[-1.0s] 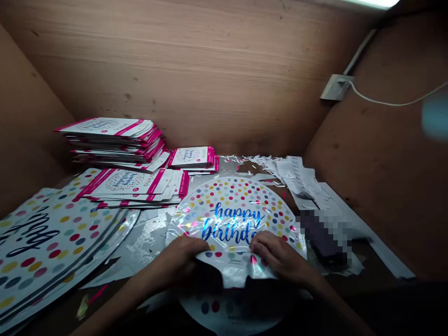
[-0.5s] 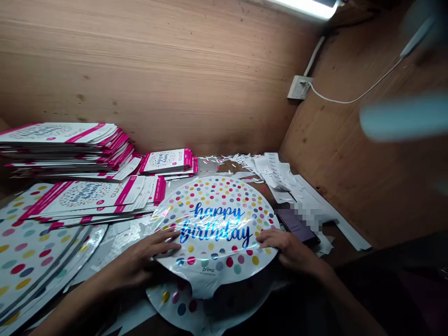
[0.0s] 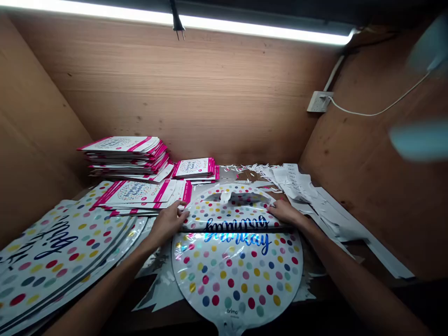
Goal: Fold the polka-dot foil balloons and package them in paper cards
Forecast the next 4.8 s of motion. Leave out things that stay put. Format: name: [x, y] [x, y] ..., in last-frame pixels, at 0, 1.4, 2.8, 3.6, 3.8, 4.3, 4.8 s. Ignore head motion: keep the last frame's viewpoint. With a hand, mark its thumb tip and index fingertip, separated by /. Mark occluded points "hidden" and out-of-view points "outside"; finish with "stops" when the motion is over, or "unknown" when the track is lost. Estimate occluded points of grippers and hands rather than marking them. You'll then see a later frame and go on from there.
polka-dot happy birthday foil balloon: [228, 213] [226, 102] [242, 250] stops
left hand: [190, 211]/[186, 207] [202, 123]/[196, 130] [214, 281]/[232, 266] stops
right hand: [266, 207]/[271, 213] [255, 256]/[253, 223] [297, 279]/[300, 274] [329, 269]/[338, 273] [328, 270]/[336, 274] [328, 268]/[335, 270] [289, 321]/[286, 261]

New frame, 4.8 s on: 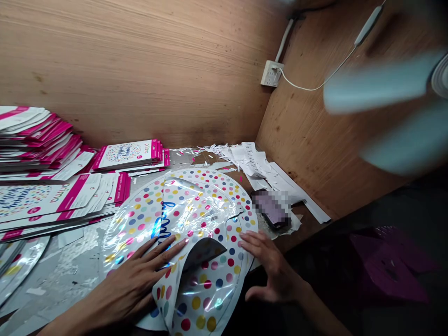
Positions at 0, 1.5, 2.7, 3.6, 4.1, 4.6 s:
polka-dot happy birthday foil balloon: [199, 243] [194, 246] [188, 242] [195, 227] stops
black smartphone: [271, 209] [271, 209] [271, 209] [210, 168] [204, 169] [204, 171]
left hand: [166, 290]/[187, 263] [159, 299]/[188, 275] [149, 261]/[177, 241] [193, 166]/[205, 164] [186, 161]/[199, 165] [189, 162]/[199, 166]
right hand: [246, 301]/[242, 245] outside [266, 221]/[281, 199] [203, 191]/[225, 159] [208, 188]/[213, 171] [207, 188]/[214, 170]

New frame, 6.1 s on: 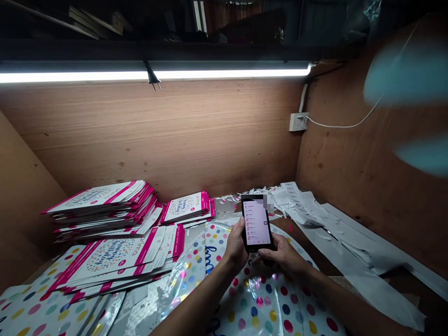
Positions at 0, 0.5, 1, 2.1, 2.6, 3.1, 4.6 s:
left hand: [246, 216]/[252, 219] [247, 216]/[253, 220] [247, 216]/[253, 219] [255, 231]/[258, 222] [252, 220]/[258, 223] [251, 218]/[255, 222] [244, 218]/[252, 221]
right hand: [259, 252]/[254, 239] [260, 252]/[254, 237] [260, 252]/[256, 238] [260, 251]/[256, 241] [258, 253]/[255, 243] [256, 260]/[253, 249] [257, 259]/[252, 247]

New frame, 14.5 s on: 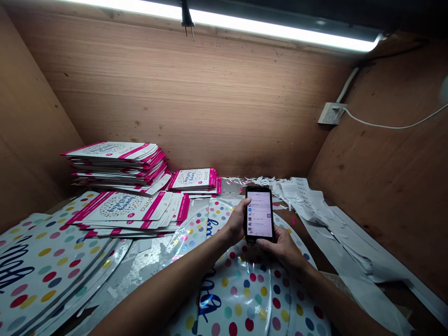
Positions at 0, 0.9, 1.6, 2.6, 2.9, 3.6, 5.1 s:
black smartphone: [259, 214] [259, 214] [259, 214] [260, 214] [260, 214] [261, 214] outside
left hand: [251, 198]/[261, 203] [252, 200]/[263, 203] [253, 199]/[263, 203] [262, 222]/[263, 208] [260, 218]/[263, 208] [266, 222]/[265, 209] unknown
right hand: [258, 241]/[254, 229] [257, 240]/[254, 228] [258, 241]/[255, 227] [259, 241]/[255, 230] [259, 241]/[255, 228] [260, 240]/[256, 229] outside

